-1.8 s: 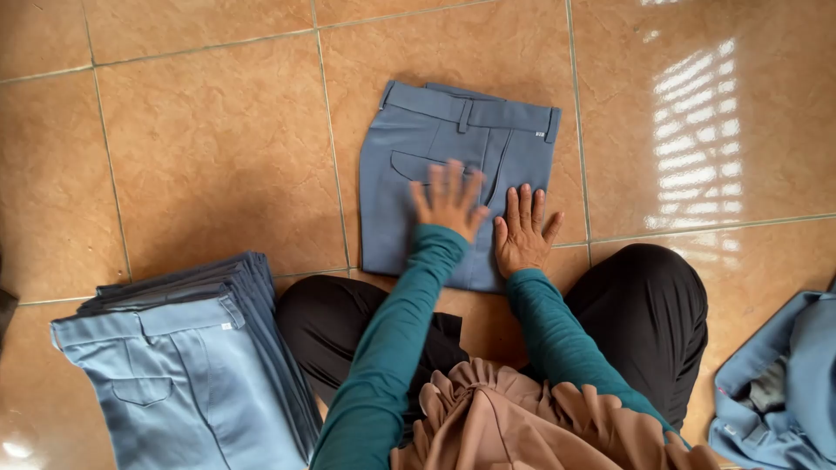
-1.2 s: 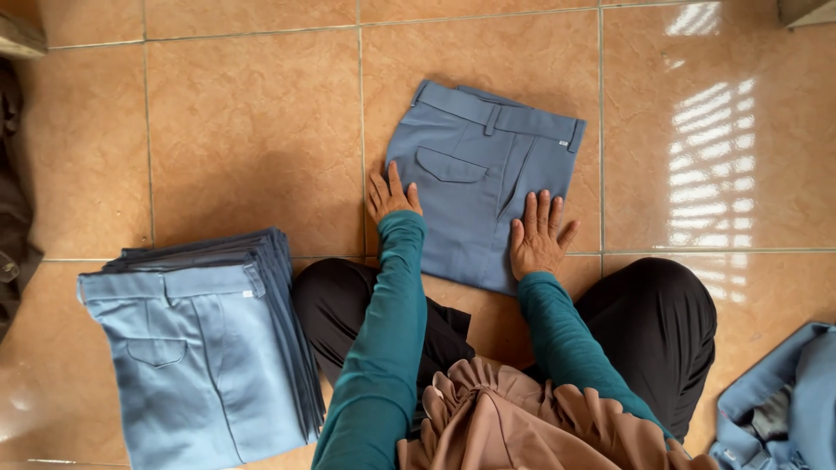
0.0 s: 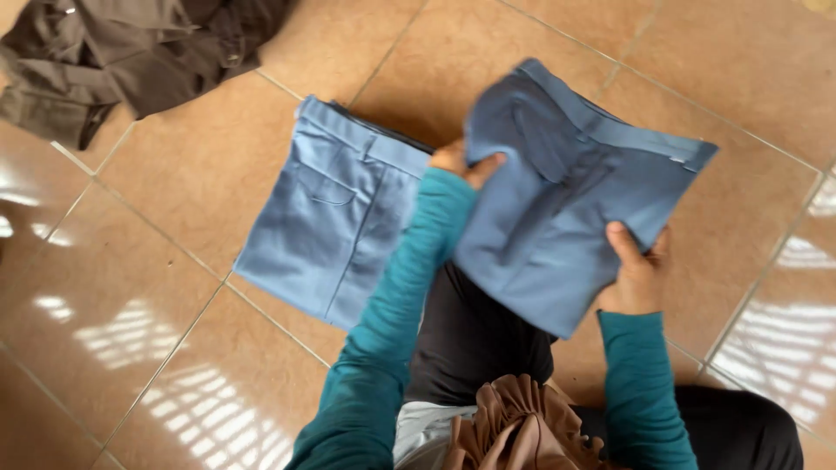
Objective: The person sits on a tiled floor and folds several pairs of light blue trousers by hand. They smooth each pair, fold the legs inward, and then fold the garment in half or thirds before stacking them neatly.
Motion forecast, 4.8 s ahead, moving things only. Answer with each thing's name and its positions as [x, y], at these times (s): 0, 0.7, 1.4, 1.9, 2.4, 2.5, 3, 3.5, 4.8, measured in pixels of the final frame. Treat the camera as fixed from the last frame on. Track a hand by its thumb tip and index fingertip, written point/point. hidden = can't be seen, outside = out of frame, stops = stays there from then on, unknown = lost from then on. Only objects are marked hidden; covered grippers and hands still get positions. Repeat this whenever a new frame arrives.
light blue trousers: [575, 196] [362, 222] [343, 208] [333, 205] [330, 201] stops
left hand: [502, 155]/[482, 147] [301, 224]/[267, 209] [363, 197]/[344, 175] [353, 197]/[333, 175] [390, 198]/[367, 170] [389, 198]/[367, 169] [487, 191]/[474, 155] [533, 204]/[521, 169] [690, 297]/[690, 262]
right hand: [600, 217]/[638, 199] [418, 266]/[439, 228] [375, 220]/[420, 189] [400, 209]/[433, 178] [416, 197]/[438, 164] [415, 197]/[438, 164] [495, 193]/[527, 167] [544, 208]/[581, 185] [700, 301]/[741, 302]

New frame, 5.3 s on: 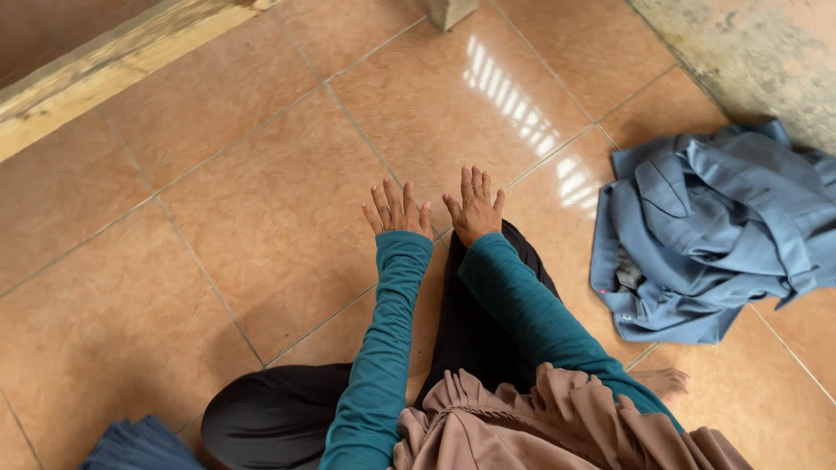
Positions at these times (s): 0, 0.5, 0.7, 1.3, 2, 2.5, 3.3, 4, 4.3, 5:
light blue trousers: [731, 215] [731, 215] [731, 215] [733, 217] [682, 216] [683, 204] [686, 185] [655, 181] [655, 163] [583, 151]
left hand: [428, 205]/[407, 184] [483, 192]/[464, 170] [537, 194]/[522, 169] [633, 249]/[626, 227] [542, 209]/[519, 204] [517, 207]/[500, 189] [528, 197]/[519, 185] [486, 183]/[472, 159] [465, 144]/[459, 135] [402, 173]/[383, 165]
right hand: [445, 194]/[465, 168] [498, 184]/[520, 166] [554, 186]/[578, 171] [690, 273]/[700, 240] [562, 235]/[563, 214] [653, 174]/[655, 164] [659, 97]/[673, 78] [546, 184]/[551, 181] [601, 100]/[607, 99] [481, 132]/[483, 125]

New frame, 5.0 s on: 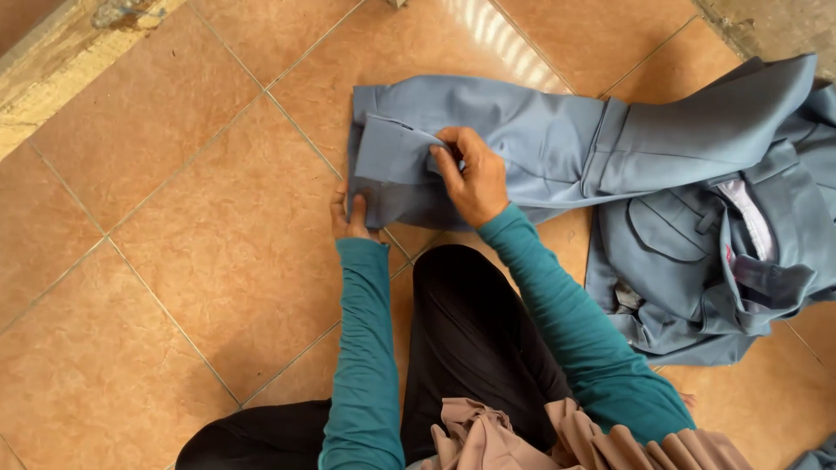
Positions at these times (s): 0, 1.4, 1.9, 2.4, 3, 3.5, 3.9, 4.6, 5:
light blue trousers: [575, 146] [312, 231] [296, 245] [227, 294] [232, 328] [225, 329] [203, 336] [219, 329] [227, 325]
left hand: [361, 189]/[341, 180] [222, 355]/[189, 383] [317, 257]/[290, 244] [233, 323]/[208, 306] [197, 358]/[160, 357] [293, 303]/[291, 297] [292, 337]/[297, 327] [289, 357]/[291, 349] [304, 341]/[297, 336]
right hand: [436, 149]/[438, 140] [339, 300]/[304, 296] [335, 263]/[319, 232] [354, 225]/[349, 209] [448, 199]/[448, 174] [415, 182]/[407, 160] [356, 143]/[353, 105] [430, 189]/[425, 171] [413, 203]/[436, 177]

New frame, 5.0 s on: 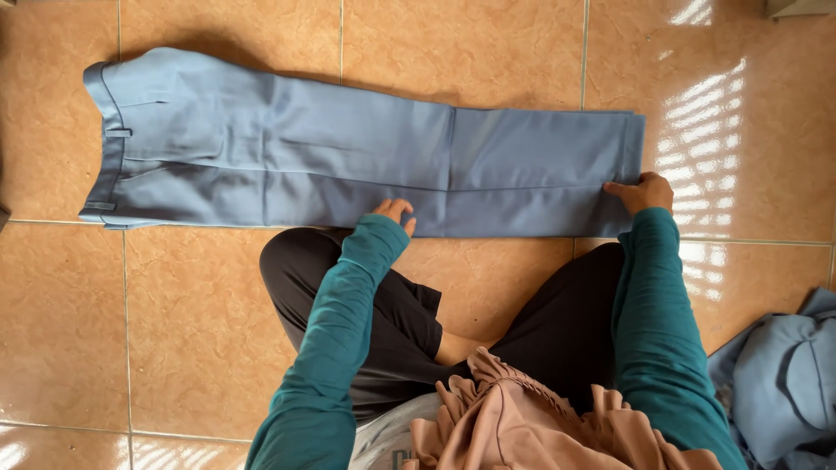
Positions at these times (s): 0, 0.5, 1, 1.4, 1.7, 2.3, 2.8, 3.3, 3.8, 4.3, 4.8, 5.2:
light blue trousers: [363, 157] [395, 154] [454, 163] [364, 153] [369, 148] [355, 148] [362, 150] [355, 151] [362, 151] [357, 152] [363, 150] [433, 157]
left hand: [412, 222]/[408, 213] [487, 207]/[482, 172] [557, 218]/[556, 180] [396, 166]/[406, 167] [410, 183]/[387, 182] [379, 189]/[367, 149] [396, 181]/[385, 182] [382, 191]/[373, 169] [410, 161]/[389, 137] [429, 191]/[409, 164] [413, 226]/[396, 193] [469, 233]/[453, 189]
right hand: [603, 189]/[634, 184] [683, 168]/[681, 161] [748, 145]/[737, 104] [432, 171]/[438, 152] [463, 175]/[467, 165] [520, 175]/[522, 166] [520, 175]/[520, 167] [536, 167]/[531, 159] [509, 151]/[521, 123] [500, 182]/[512, 154] [528, 201]/[554, 177] [595, 215]/[615, 170]

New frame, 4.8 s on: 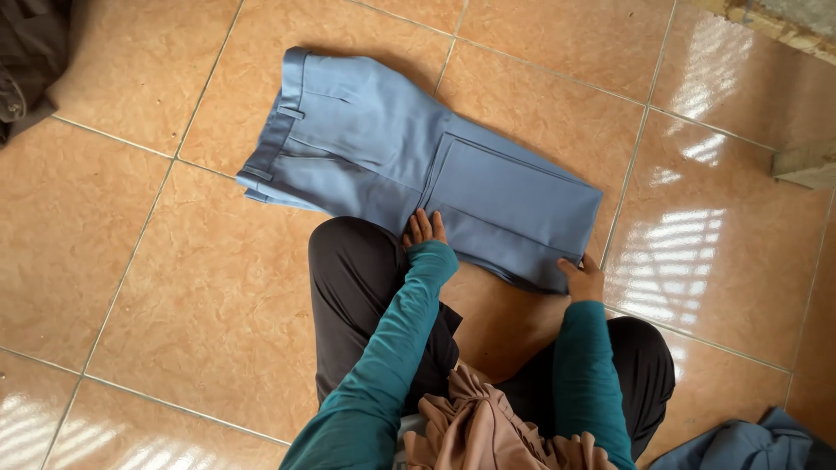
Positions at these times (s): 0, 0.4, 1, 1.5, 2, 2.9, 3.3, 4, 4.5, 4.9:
light blue trousers: [421, 167] [495, 192] [499, 198] [497, 198] [492, 195] [487, 183] [491, 180] [491, 183] [517, 198] [516, 199]
left hand: [441, 249]/[436, 214] [489, 271]/[490, 227] [524, 285]/[511, 285] [466, 206]/[449, 208] [417, 191]/[390, 190] [547, 226]/[558, 208] [547, 209]/[557, 189] [524, 205]/[526, 178] [470, 219]/[455, 187] [481, 229]/[471, 201]
right hand: [553, 258]/[577, 246] [647, 277]/[668, 246] [519, 215]/[538, 187] [542, 251]/[541, 229] [545, 264]/[541, 256] [522, 283]/[528, 282] [541, 284]/[542, 287] [531, 267]/[549, 251] [573, 272]/[593, 252] [540, 238]/[555, 216]

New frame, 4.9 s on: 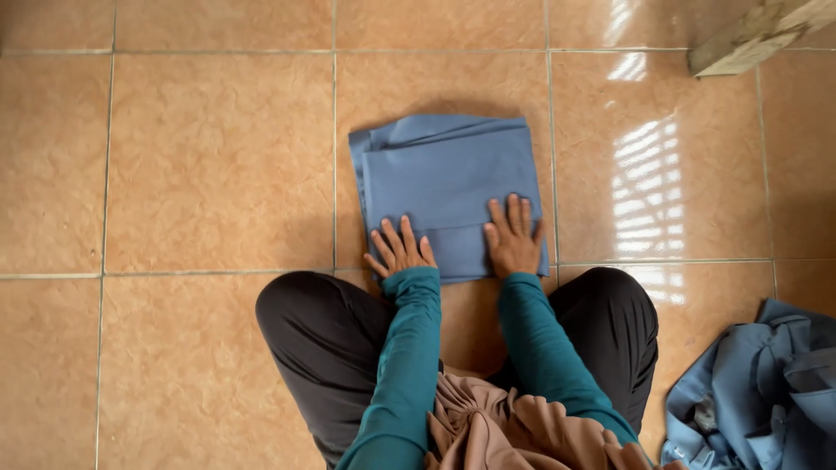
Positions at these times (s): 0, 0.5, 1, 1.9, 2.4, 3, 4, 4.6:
light blue trousers: [448, 198] [452, 194] [453, 194] [445, 204] [456, 221] [395, 244] [469, 195] [467, 195]
left hand: [425, 240]/[404, 218] [419, 244]/[404, 218] [420, 243]/[407, 217] [398, 238]/[350, 221] [405, 243]/[376, 239] [435, 253]/[382, 236] [390, 224]/[390, 219] [394, 202]/[390, 205]
right hand: [486, 227]/[493, 201] [424, 211]/[425, 183] [447, 206]/[452, 177] [474, 269]/[488, 237] [468, 309]/[482, 255] [469, 294]/[462, 280] [524, 243]/[534, 233] [418, 274]/[426, 276]

